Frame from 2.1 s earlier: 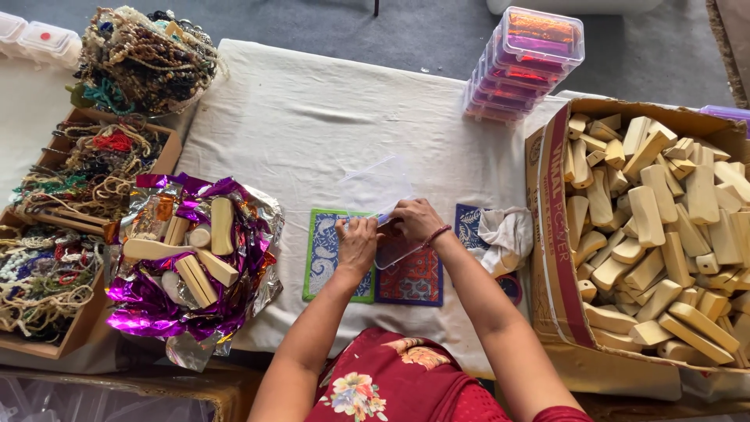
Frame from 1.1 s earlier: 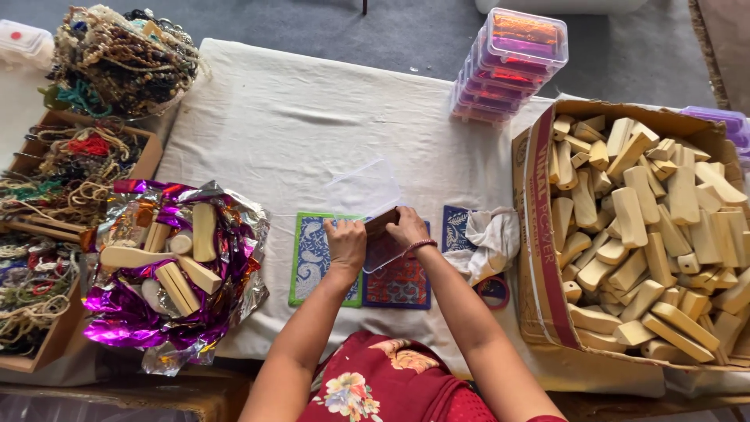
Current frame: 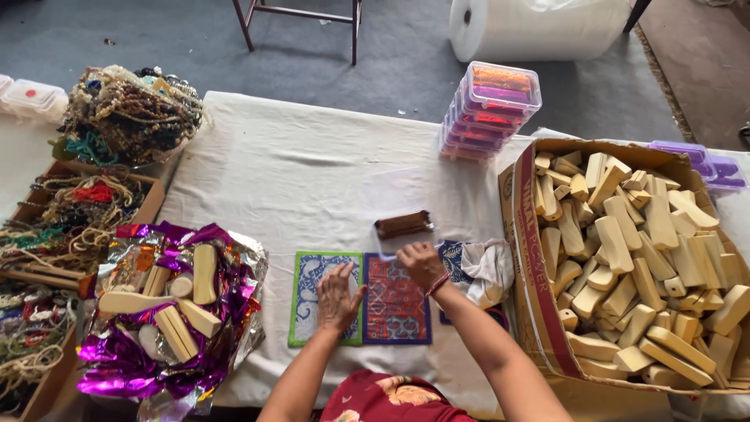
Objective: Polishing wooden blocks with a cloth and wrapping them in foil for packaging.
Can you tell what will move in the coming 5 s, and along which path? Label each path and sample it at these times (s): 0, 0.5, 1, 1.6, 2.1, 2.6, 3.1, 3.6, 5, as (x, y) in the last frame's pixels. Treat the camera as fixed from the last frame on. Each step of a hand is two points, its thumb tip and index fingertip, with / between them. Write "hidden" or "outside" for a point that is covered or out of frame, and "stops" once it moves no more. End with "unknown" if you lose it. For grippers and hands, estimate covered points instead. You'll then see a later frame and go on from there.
clear plastic box with hinged lid: (404, 232) (433, 210) (434, 225) stops
copper foil-wrapped block: (403, 224) (434, 202) (433, 220) stops
pale wooden block: hidden hidden hidden hidden (601, 313) (373, 303) (351, 313) (386, 304) (370, 302)
pale wooden block: hidden hidden hidden hidden (603, 361) (409, 347) (383, 366) stops
white polishing cloth: (486, 270) (486, 270) (486, 270) (486, 270) (486, 270) (486, 270) (456, 295) (390, 274) (379, 303)
left hand: (365, 287)/(349, 263) (367, 288)/(356, 271) (366, 289)/(357, 272) (364, 290)/(356, 274) (365, 313)/(356, 293) (372, 285)/(371, 283) (348, 295)/(354, 292) (386, 283)/(394, 291) (371, 281)/(386, 282)
right hand: (401, 257)/(401, 253) (413, 237)/(415, 211) (580, 298)/(602, 307) (576, 352)/(592, 318) (585, 345)/(614, 317) (400, 298)/(416, 285) (457, 290)/(463, 285) (404, 255)/(402, 259) (373, 288)/(372, 280)

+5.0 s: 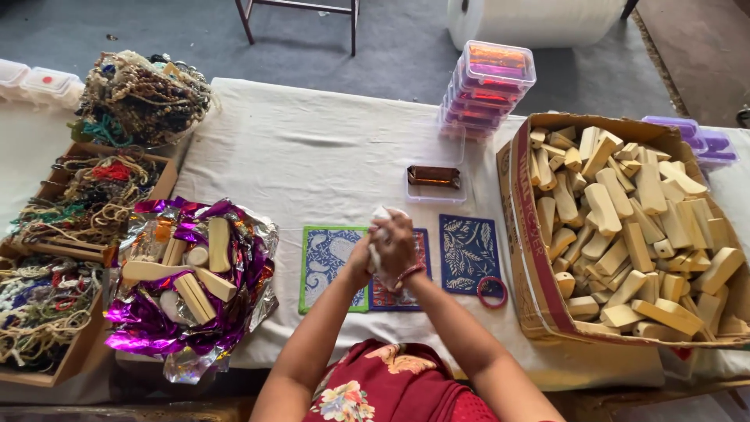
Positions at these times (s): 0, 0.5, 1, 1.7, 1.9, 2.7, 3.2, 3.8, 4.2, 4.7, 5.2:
pale wooden block: (375, 249) (368, 249) (372, 246) (380, 234) (380, 233) (383, 231) (377, 242) (356, 235) (346, 231) (345, 239) (343, 248)
pale wooden block: (388, 258) (388, 258) (388, 258) (388, 258) (388, 258) (388, 258) (388, 258) (374, 245) (366, 238) (356, 230) (361, 237)
white polishing cloth: (383, 234) (374, 231) (375, 235) (397, 215) (374, 215) (390, 217) (391, 223) (377, 229) (380, 260) (369, 245) (383, 222)
left hand: (376, 229)/(390, 231) (370, 237)/(382, 234) (372, 231)/(387, 228) (384, 229)/(390, 229) (371, 215)/(388, 222) (383, 218)/(389, 218) (379, 223)/(388, 223) (369, 222)/(382, 226) (354, 227)/(349, 225) (358, 219)/(371, 220) (373, 232)/(369, 210)
right hand: (378, 227)/(377, 221) (364, 233)/(368, 216) (372, 226)/(373, 228) (412, 200)/(403, 208) (362, 231)/(360, 218) (400, 204)/(395, 207) (404, 219)/(397, 217) (357, 241)/(358, 228) (369, 249)/(376, 240) (364, 256)/(363, 238) (369, 231)/(376, 207)

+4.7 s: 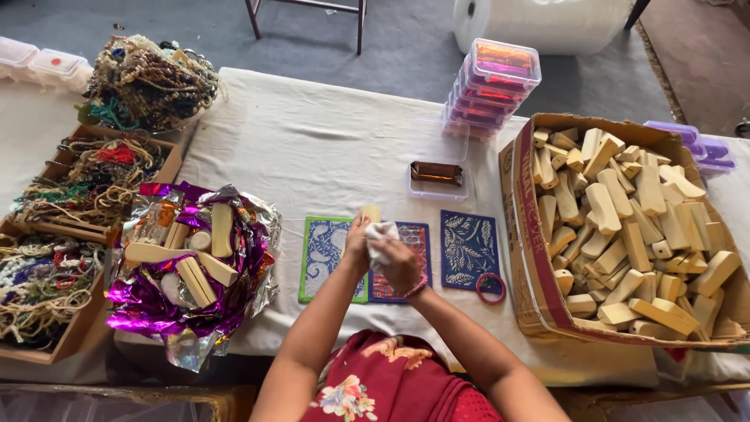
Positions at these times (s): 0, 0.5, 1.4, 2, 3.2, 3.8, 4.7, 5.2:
pale wooden block: (354, 235) (353, 244) (353, 244) (353, 244) (353, 244) (353, 244) (358, 237) (383, 242)
pale wooden block: (371, 223) (376, 231) (385, 247) (393, 255) (401, 250) (397, 245) (403, 254) (390, 247)
white polishing cloth: (381, 240) (395, 218) (397, 212) (395, 226) (405, 224) (414, 217) (406, 232) (396, 218)
left hand: (368, 217)/(380, 218) (383, 229)/(379, 207) (373, 217)/(390, 213) (391, 226)/(403, 237) (398, 235)/(406, 235) (392, 236)/(401, 245) (375, 241)/(367, 226) (394, 233)/(403, 247)
right hand: (374, 252)/(374, 235) (380, 227)/(387, 204) (402, 207)/(397, 198) (402, 213)/(402, 212) (404, 210)/(406, 212) (409, 216)/(407, 216) (401, 233)/(407, 231) (405, 208)/(407, 204)

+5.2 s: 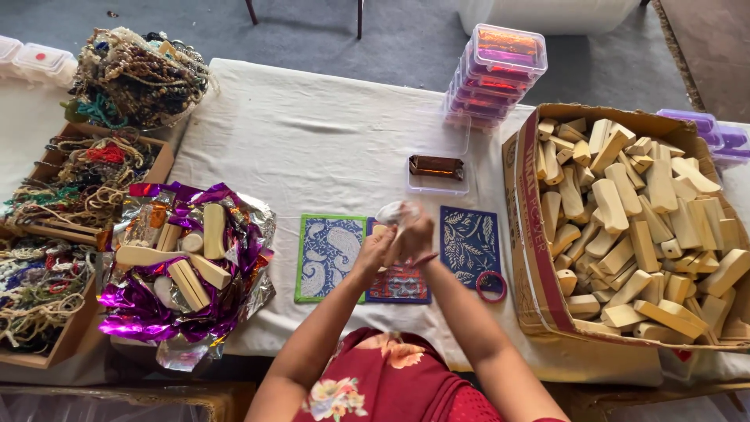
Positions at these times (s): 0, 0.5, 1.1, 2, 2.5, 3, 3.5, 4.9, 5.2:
pale wooden block: (381, 239) (383, 245) (379, 238) (336, 233) (358, 247) (377, 259) hidden (385, 229) (395, 247)
pale wooden block: (388, 244) (388, 247) (387, 250) (376, 238) (364, 245) (382, 261) hidden (393, 230) (403, 250)
white polishing cloth: (394, 215) (397, 222) (400, 210) (362, 250) (376, 236) (390, 214) (372, 225) (411, 247) (412, 214)
left hand: (392, 229)/(402, 243) (396, 227)/(401, 231) (398, 233)/(403, 236) (332, 216)/(334, 214) (349, 223)/(365, 220) (373, 227)/(393, 235) (375, 222)/(386, 214) (380, 234)/(397, 239) (396, 240)/(406, 228)
right hand: (403, 204)/(405, 200) (401, 212)/(402, 208) (413, 200)/(410, 200) (367, 263)/(364, 243) (377, 237)/(378, 230) (398, 209)/(400, 192) (363, 230)/(366, 210) (368, 264)/(363, 247) (424, 212)/(420, 203)

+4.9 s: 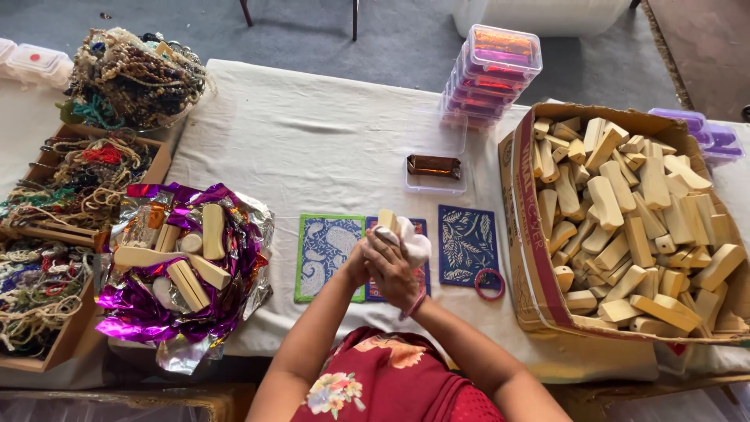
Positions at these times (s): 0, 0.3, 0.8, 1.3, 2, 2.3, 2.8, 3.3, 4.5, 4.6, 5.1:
pale wooden block: (384, 225) (395, 243) (384, 244) (375, 231) hidden hidden hidden hidden (373, 239) (380, 232) (384, 254)
pale wooden block: (391, 226) (402, 247) (389, 249) (380, 236) hidden hidden hidden hidden (378, 245) (384, 239) (388, 258)
white polishing cloth: (410, 243) (411, 210) (397, 211) (388, 278) (364, 233) (364, 227) (360, 227) (365, 234) (396, 228) stops
left hand: (379, 230)/(396, 235) (395, 236)/(404, 225) (380, 221)/(394, 218) (381, 240)/(373, 216) (362, 252)/(342, 219) (361, 253)/(340, 222) (349, 249)/(336, 218) (354, 252)/(339, 220) (384, 254)/(367, 224) (387, 252)/(376, 221) (386, 236)/(400, 236)
right hand: (368, 260)/(362, 244) (423, 209)/(418, 200) (388, 218)/(383, 200) (387, 251)/(384, 248) (359, 242)/(363, 217) (355, 240)/(361, 217) (345, 246)/(345, 224) (354, 245)/(353, 226) (400, 231)/(399, 213) (395, 242)/(400, 225) (391, 227)/(400, 206)

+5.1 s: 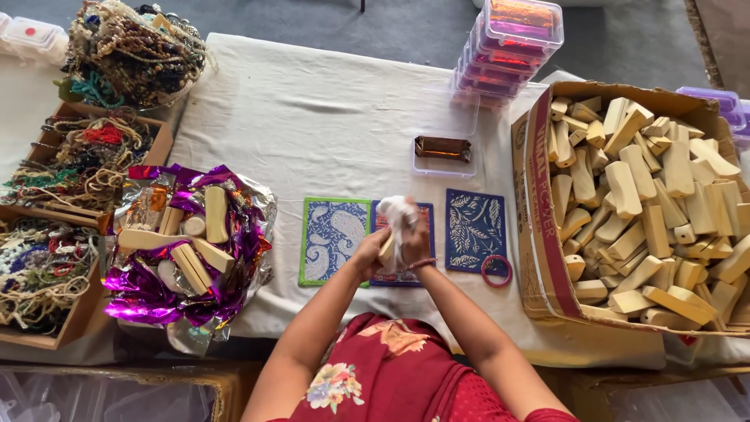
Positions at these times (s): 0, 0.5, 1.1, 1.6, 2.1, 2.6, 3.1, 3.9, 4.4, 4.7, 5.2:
pale wooden block: (386, 247) (384, 223) (394, 242) (386, 217) (398, 216) (384, 215) (403, 213) hidden hidden (383, 225) (397, 226)
pale wooden block: (390, 251) (391, 225) (399, 244) (396, 236) (394, 227) (390, 217) (409, 215) hidden hidden hidden (404, 230)
white polishing cloth: (397, 219) (383, 256) (397, 210) (387, 223) (392, 223) (395, 237) (415, 181) (366, 213) (369, 213) (385, 183) (412, 174)
left hand: (389, 228)/(402, 229) (370, 221)/(390, 225) (397, 224)/(406, 222) (376, 222)/(392, 219) (393, 218)/(404, 213) (383, 208)/(375, 186) (405, 224)/(406, 200) (378, 212)/(377, 197) (353, 210)/(379, 201) (385, 210)/(386, 199) (394, 211)/(405, 214)
right hand: (393, 220)/(403, 199) (388, 244)/(385, 235) (400, 202)/(393, 197) (388, 235)/(381, 216) (386, 233)/(391, 211) (391, 230)/(393, 218) (422, 204)/(425, 190) (377, 244)/(373, 225) (350, 243)/(353, 224) (386, 202)/(388, 189) (423, 198)/(426, 184)

